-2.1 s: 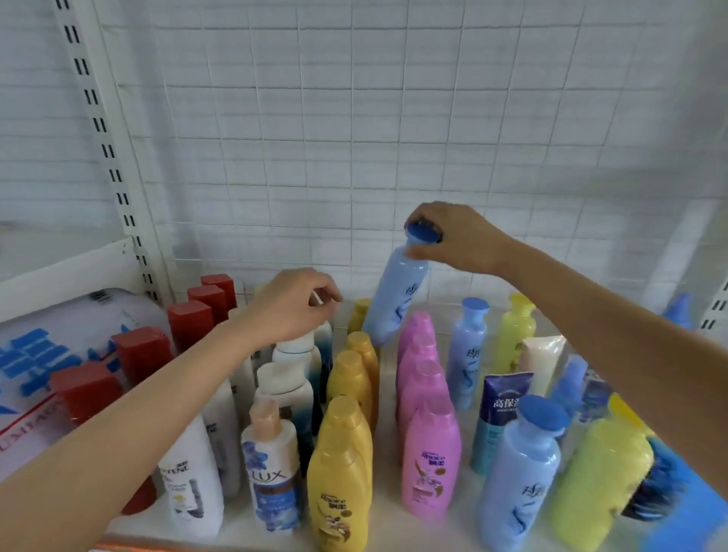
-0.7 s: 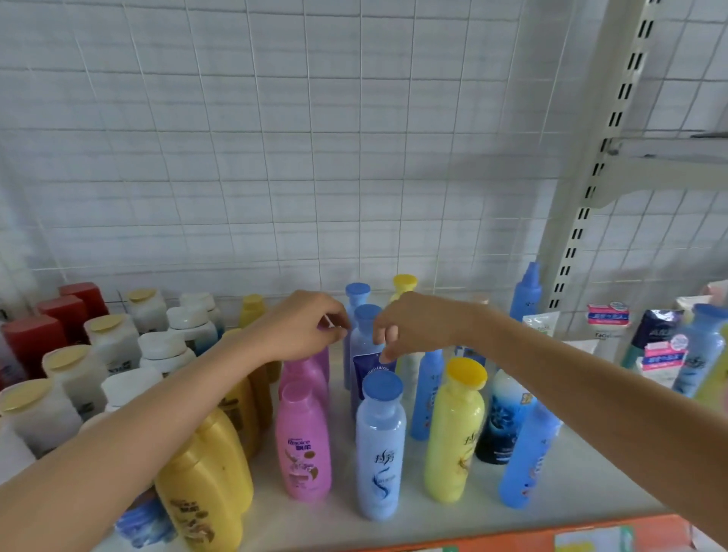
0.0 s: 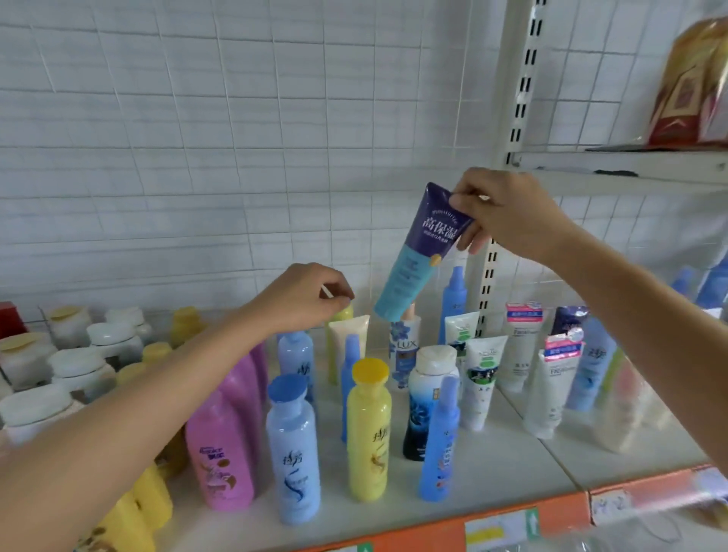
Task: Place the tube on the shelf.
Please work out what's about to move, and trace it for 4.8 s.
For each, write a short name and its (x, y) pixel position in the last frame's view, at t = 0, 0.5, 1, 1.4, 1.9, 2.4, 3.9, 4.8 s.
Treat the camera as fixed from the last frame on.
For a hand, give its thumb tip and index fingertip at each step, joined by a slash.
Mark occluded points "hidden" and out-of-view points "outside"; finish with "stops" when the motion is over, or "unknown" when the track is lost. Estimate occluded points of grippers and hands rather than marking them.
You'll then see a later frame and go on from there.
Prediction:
purple and teal tube: (422, 250) (499, 273) (504, 269) (527, 264) (661, 365) (712, 409) (644, 417) (656, 406)
cream tube: (347, 339) (360, 338) (355, 333) (386, 241) (576, 324) (641, 405) (591, 416) outside
left hand: (346, 299)/(354, 300) (360, 330)/(354, 322) (345, 318)/(338, 318) (371, 210)/(370, 208) (590, 276)/(577, 269) (642, 376)/(644, 369) (635, 455)/(594, 418) outside
right hand: (454, 200)/(455, 211) (523, 223)/(525, 234) (526, 219)/(528, 230) (551, 207)/(554, 216) (668, 297)/(673, 309) (696, 358)/(702, 367) (639, 459)/(638, 424) outside

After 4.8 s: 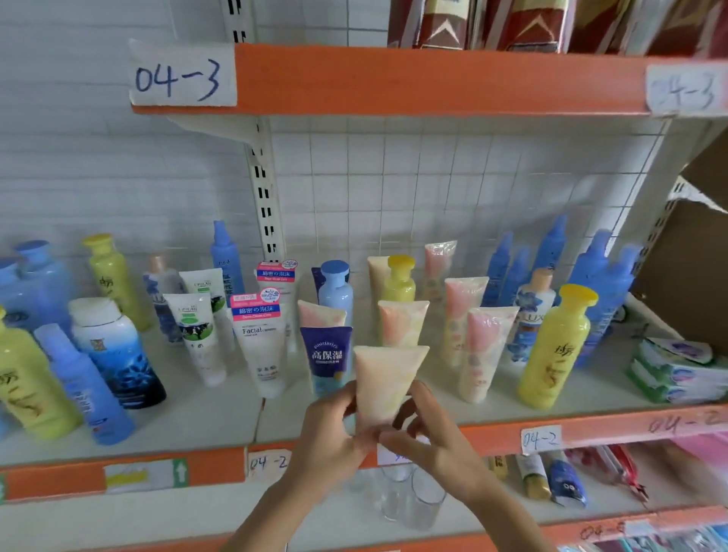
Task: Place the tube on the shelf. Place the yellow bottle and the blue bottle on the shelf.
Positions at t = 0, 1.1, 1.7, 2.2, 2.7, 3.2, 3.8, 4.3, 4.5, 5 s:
cream tube: (384, 387) (406, 363) (407, 371) stops
yellow shampoo bottle: (399, 285) (399, 285) (400, 282) (428, 258) (451, 239) (350, 226) (163, 286) (58, 244) (83, 280) (87, 294)
left hand: (395, 427)/(389, 398) (393, 418)/(391, 379) (388, 291)/(393, 285) (390, 301)/(381, 301) (388, 292)/(382, 294) (320, 250)/(297, 219) outside outside outside outside
right hand: (381, 437)/(377, 396) (396, 400)/(408, 378) (393, 278)/(391, 246) (428, 244)/(439, 219) (457, 237)/(470, 205) (364, 232)/(376, 190) (163, 268)/(171, 220) (38, 216)/(47, 183) (51, 252)/(62, 227) (64, 271)/(54, 245)

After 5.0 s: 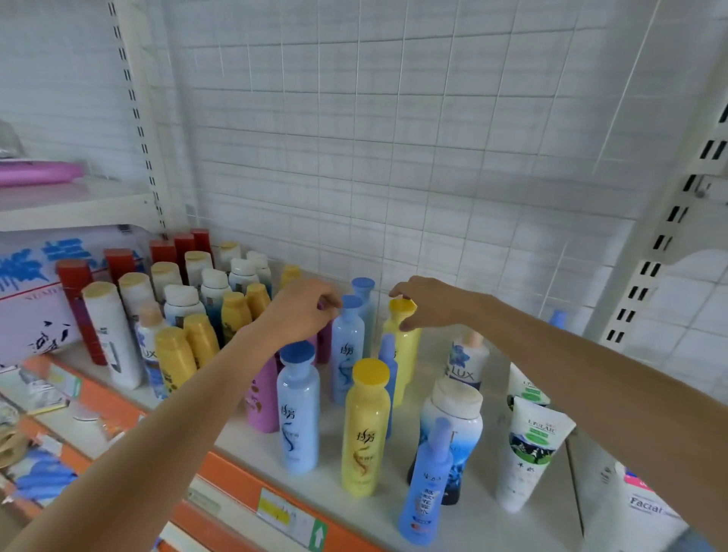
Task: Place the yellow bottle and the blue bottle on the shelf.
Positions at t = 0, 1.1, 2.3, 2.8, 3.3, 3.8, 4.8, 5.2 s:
slim blue spray bottle: (388, 378) (712, 420) outside hidden hidden outside outside outside
slim blue spray bottle: (428, 483) (428, 483) hidden hidden hidden hidden outside outside
left hand: (333, 307)/(340, 304) (559, 392)/(557, 380) unknown
right hand: (400, 324)/(390, 292) outside unknown

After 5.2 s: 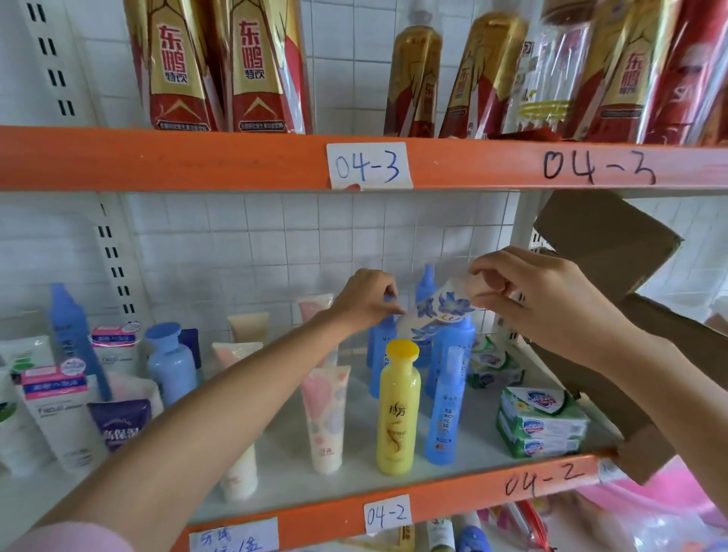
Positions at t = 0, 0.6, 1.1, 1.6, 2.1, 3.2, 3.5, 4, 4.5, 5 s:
LUX bottle with blue flowers: (441, 307) (455, 306) (428, 287) (308, 354) (220, 413) outside outside outside outside outside
yellow shampoo bottle: (398, 407) (398, 407) (398, 407) (399, 407) (351, 409) outside outside outside outside outside
left hand: (405, 310)/(392, 302) (399, 323)/(397, 321) (437, 310)/(425, 266) (344, 350)/(321, 344) (253, 395)/(234, 392) outside outside outside outside outside
right hand: (479, 299)/(474, 273) (493, 296)/(491, 266) (469, 287)/(468, 248) (391, 384)/(391, 345) (322, 367)/(338, 340) outside outside outside outside outside

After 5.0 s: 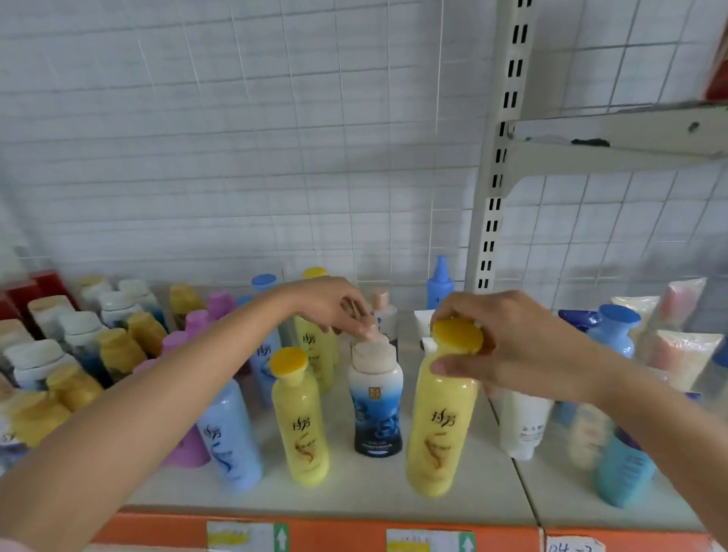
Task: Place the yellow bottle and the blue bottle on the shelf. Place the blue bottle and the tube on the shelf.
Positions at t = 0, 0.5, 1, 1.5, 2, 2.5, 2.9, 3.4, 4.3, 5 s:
yellow shampoo bottle: (442, 410) (287, 278) (298, 344) stops
light blue shampoo bottle: (611, 338) (611, 338) (611, 338) (611, 338) (611, 338) (611, 338) (611, 338) (611, 338) outside (621, 468)
left hand: (371, 332)/(371, 321) (243, 309)/(247, 306) (224, 360)/(231, 356) (270, 344)/(277, 328) (557, 409)/(536, 385) (714, 419)/(697, 378) (688, 435)/(678, 387) (644, 428)/(664, 379) (709, 350)/(668, 293) (645, 443)/(578, 405)
right hand: (424, 365)/(431, 336) (276, 235)/(294, 204) (275, 341)/(287, 312) (305, 319)/(301, 292) (650, 409)/(608, 379) outside outside/(722, 358) (607, 341)/(600, 311) outside (671, 367)/(630, 343)

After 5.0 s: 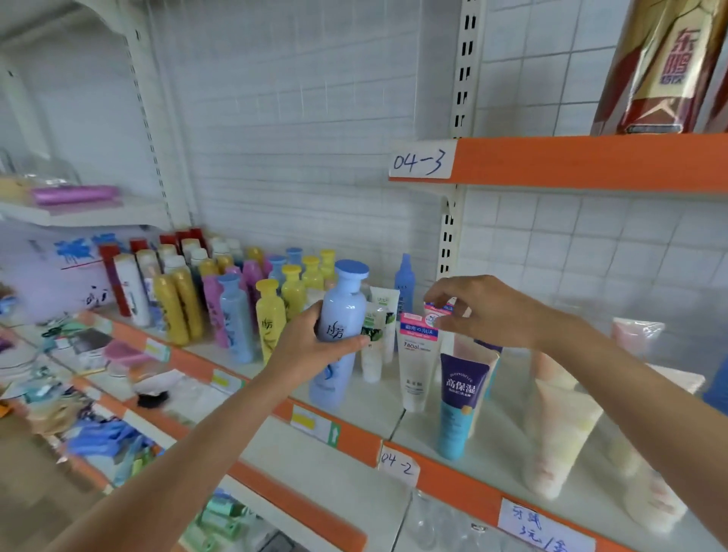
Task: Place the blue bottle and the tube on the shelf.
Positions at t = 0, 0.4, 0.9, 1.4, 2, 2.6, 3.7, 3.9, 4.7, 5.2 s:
light blue shampoo bottle: (338, 336) (315, 330) (230, 236) (235, 254) (252, 296) (254, 287) stops
large blue spray bottle: (404, 285) (404, 285) (404, 285) (404, 285) (404, 285) (404, 285) (404, 277) (409, 283) (373, 243) (531, 337)
left hand: (374, 341)/(354, 316) (341, 347)/(332, 322) (210, 249)/(216, 252) (231, 282)/(236, 274) (235, 282)/(239, 274) (243, 274)/(244, 270) (392, 268)/(395, 257) (410, 270)/(407, 262) (323, 217)/(321, 204) (454, 371)/(471, 353)
right hand: (433, 319)/(422, 303) (315, 302)/(323, 286) (255, 198)/(267, 195) (237, 231)/(250, 223) (251, 277)/(264, 273) (272, 254)/(271, 244) (446, 302)/(445, 297) (449, 307)/(446, 302) (366, 266)/(383, 246) (469, 345)/(489, 335)

